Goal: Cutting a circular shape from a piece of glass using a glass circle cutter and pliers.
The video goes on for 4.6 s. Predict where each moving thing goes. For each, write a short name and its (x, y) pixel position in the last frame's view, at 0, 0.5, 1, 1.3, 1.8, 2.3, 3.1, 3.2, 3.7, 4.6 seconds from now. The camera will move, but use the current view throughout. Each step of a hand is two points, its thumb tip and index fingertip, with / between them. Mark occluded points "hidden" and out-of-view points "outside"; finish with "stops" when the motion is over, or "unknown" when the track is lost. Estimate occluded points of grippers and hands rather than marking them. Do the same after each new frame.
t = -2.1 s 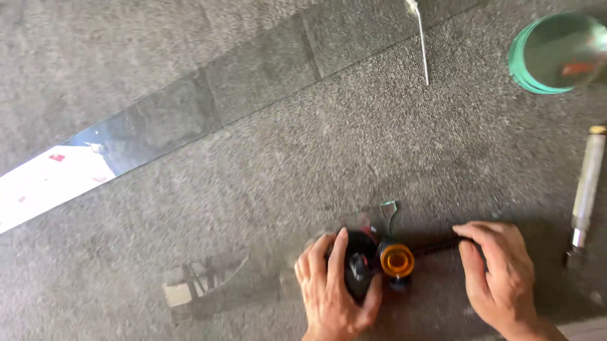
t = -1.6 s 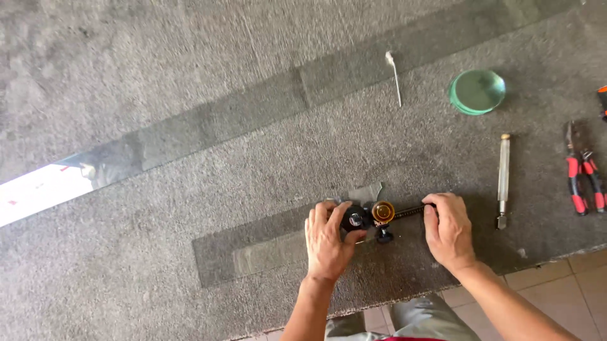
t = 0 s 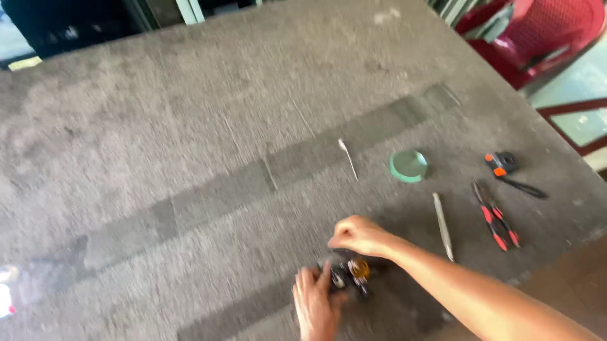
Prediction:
black circle glass cutter with orange cap: (353, 273) (377, 250) stops
thin metal swab with white tip: (348, 158) (362, 150) outside outside (582, 225) (590, 220) (603, 211) (606, 213) (403, 296) (356, 282)
right hand: (340, 241)/(347, 241) (368, 171)/(373, 172) outside outside (602, 240)/(599, 242) (532, 228)/(533, 231) outside outside (435, 315)/(435, 316) (378, 303)/(379, 302)

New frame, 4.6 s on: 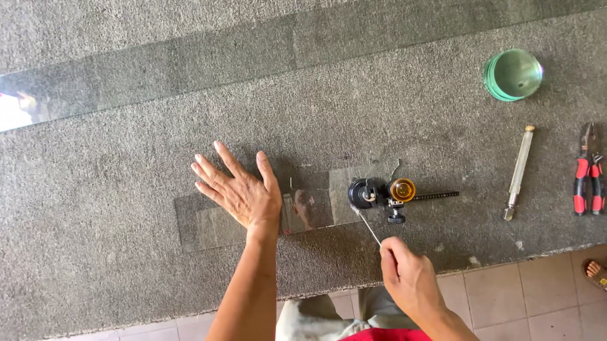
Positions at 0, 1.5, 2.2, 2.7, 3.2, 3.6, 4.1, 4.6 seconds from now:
black circle glass cutter with orange cap: (396, 194) (396, 194) (396, 194) (419, 195) (440, 196) (402, 215) (406, 233) (354, 258)
thin metal swab with white tip: (368, 226) (433, 56) (438, 55) stops
left hand: (261, 155)/(214, 144) (271, 166)/(224, 156) (264, 194)/(252, 178) unknown
right hand: (384, 255)/(385, 255) (436, 77)/(442, 83) (469, 244)/(473, 235) unknown

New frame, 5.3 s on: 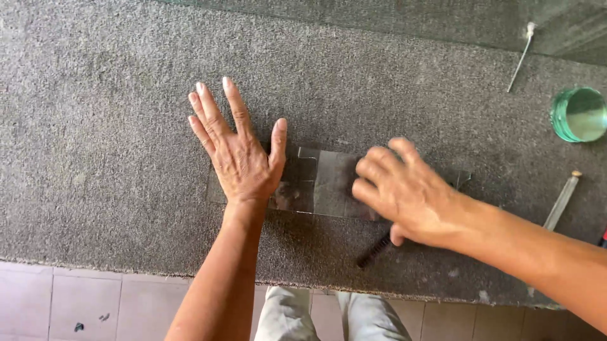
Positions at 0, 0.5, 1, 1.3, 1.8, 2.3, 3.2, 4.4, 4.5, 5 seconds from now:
black circle glass cutter with orange cap: (384, 242) (452, 174) (450, 194) (442, 189) (401, 218) (418, 230) (395, 72) stops
pen-style glass cutter with brass cap: (560, 208) (560, 208) (560, 208) (560, 208) (560, 208) (560, 208) (450, 234) (486, 217) (477, 210) (484, 192)
left hand: (280, 119)/(224, 82) (283, 118)/(227, 80) (281, 106)/(225, 66) (283, 106)/(228, 63) (422, 230)/(422, 198) (426, 247)/(432, 212) (329, 109)/(296, 62) (286, 112)/(238, 79) (284, 112)/(237, 81) (282, 116)/(235, 82)
right hand: (400, 239)/(355, 191) (460, 156)/(522, 113) (464, 204)/(531, 195) (462, 209)/(520, 200) (411, 216)/(416, 197) (501, 256)/(514, 240) (454, 256)/(458, 249) (454, 198)/(449, 193) (450, 191)/(447, 185) (451, 175)/(448, 174)

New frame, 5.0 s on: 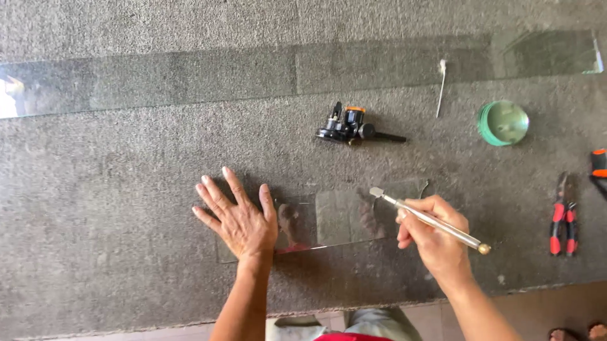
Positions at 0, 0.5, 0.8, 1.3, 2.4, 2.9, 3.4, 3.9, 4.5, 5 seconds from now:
pen-style glass cutter with brass cap: (431, 221) (415, 222) (406, 219) (401, 222) (413, 260) (470, 249) (456, 248) (421, 269) (443, 278) (457, 303)
short clear glass strip: (322, 218) (322, 218) (322, 218) (322, 218) (322, 218) (325, 219) (324, 224) (344, 237) (301, 247) (291, 225)
small clear glass piece with circular cut: hidden hidden hidden hidden hidden hidden hidden hidden (446, 234) (438, 275)
left hand: (264, 187)/(223, 169) (261, 187)/(219, 170) (261, 187)/(219, 170) (261, 186)/(219, 170) (261, 183)/(221, 166) (286, 232)/(275, 220) (332, 240)/(336, 240) (335, 239)/(350, 240) (332, 238)/(344, 242) (421, 268)/(418, 266)
right hand: (404, 211)/(402, 209) (390, 204)/(391, 207) (383, 199)/(389, 206) (379, 201)/(388, 210) (388, 235)/(399, 244) (449, 242)/(442, 231) (442, 238)/(431, 234) (411, 248)/(411, 272) (430, 260)/(434, 284) (451, 312)/(459, 320)

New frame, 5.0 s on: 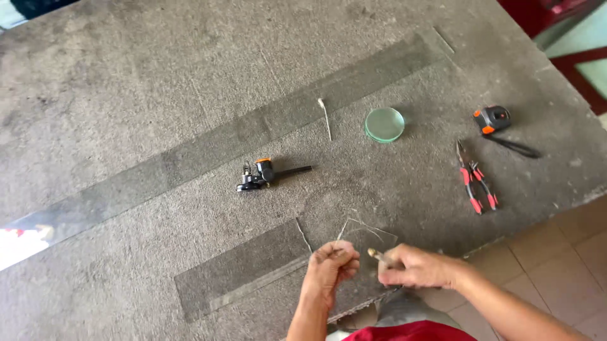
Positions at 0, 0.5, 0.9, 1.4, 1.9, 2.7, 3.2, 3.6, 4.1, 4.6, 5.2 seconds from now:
pen-style glass cutter with brass cap: (393, 264) (434, 181) stops
red and black pliers: (473, 177) (490, 167) (502, 194) (440, 340) (424, 328) (422, 333) (414, 337) (408, 329) (420, 334) (443, 324) (432, 310)
small clear glass piece with circular cut: (365, 248) (385, 248) (382, 245) (383, 253) (382, 255) (388, 259) (371, 258) (374, 261) (376, 264) (390, 246) (394, 254)
left hand: (350, 249)/(351, 248) (370, 255)/(366, 253) (373, 254)/(367, 253) (380, 263)/(353, 241) (382, 271)/(354, 237) (381, 273)/(358, 242) (365, 256)/(367, 240) (372, 265)/(354, 206) (374, 269)/(351, 214) (389, 259)/(366, 236) (389, 265)/(374, 233)
right hand: (381, 273)/(395, 278) (469, 187)/(493, 165) (504, 206)/(508, 202) outside outside/(427, 339) (423, 337)/(424, 337) outside outside/(412, 340) (424, 339)/(423, 336) (453, 337)/(457, 337) (442, 325)/(442, 322)

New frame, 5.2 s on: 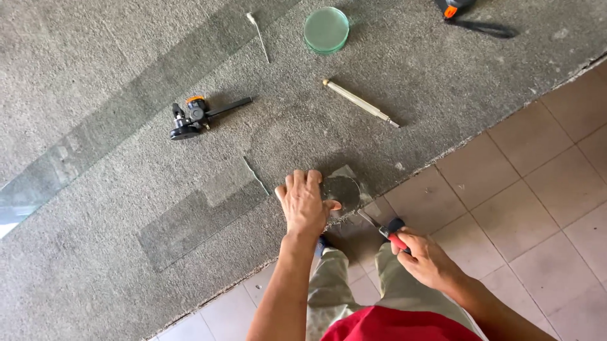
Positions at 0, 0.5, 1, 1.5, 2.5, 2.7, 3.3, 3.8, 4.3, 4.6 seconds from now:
red and black pliers: (394, 239) (398, 241) (383, 260) (395, 248) (415, 247) (420, 230) (452, 95) (469, 44) outside outside
small clear glass piece with circular cut: (342, 192) (345, 194) (338, 202) (332, 196) (306, 186) (310, 180) (336, 118) (371, 90) (366, 50) (364, 36)
left hand: (339, 204)/(318, 175) (344, 208)/(314, 178) (338, 215)/(310, 204) (327, 200)/(310, 183) (301, 195)/(295, 192) (304, 189)/(301, 186) (326, 136)/(327, 131) (386, 92)/(381, 86) (381, 50)/(375, 49) (371, 41)/(366, 43)
right hand: (401, 252)/(401, 249) (400, 247)/(406, 247) (384, 266)/(388, 266) (402, 263)/(401, 260) (414, 265)/(416, 265) (422, 248)/(421, 247) (452, 113)/(460, 95) (411, 55)/(387, 20) (418, 35)/(385, 10) (411, 18)/outside

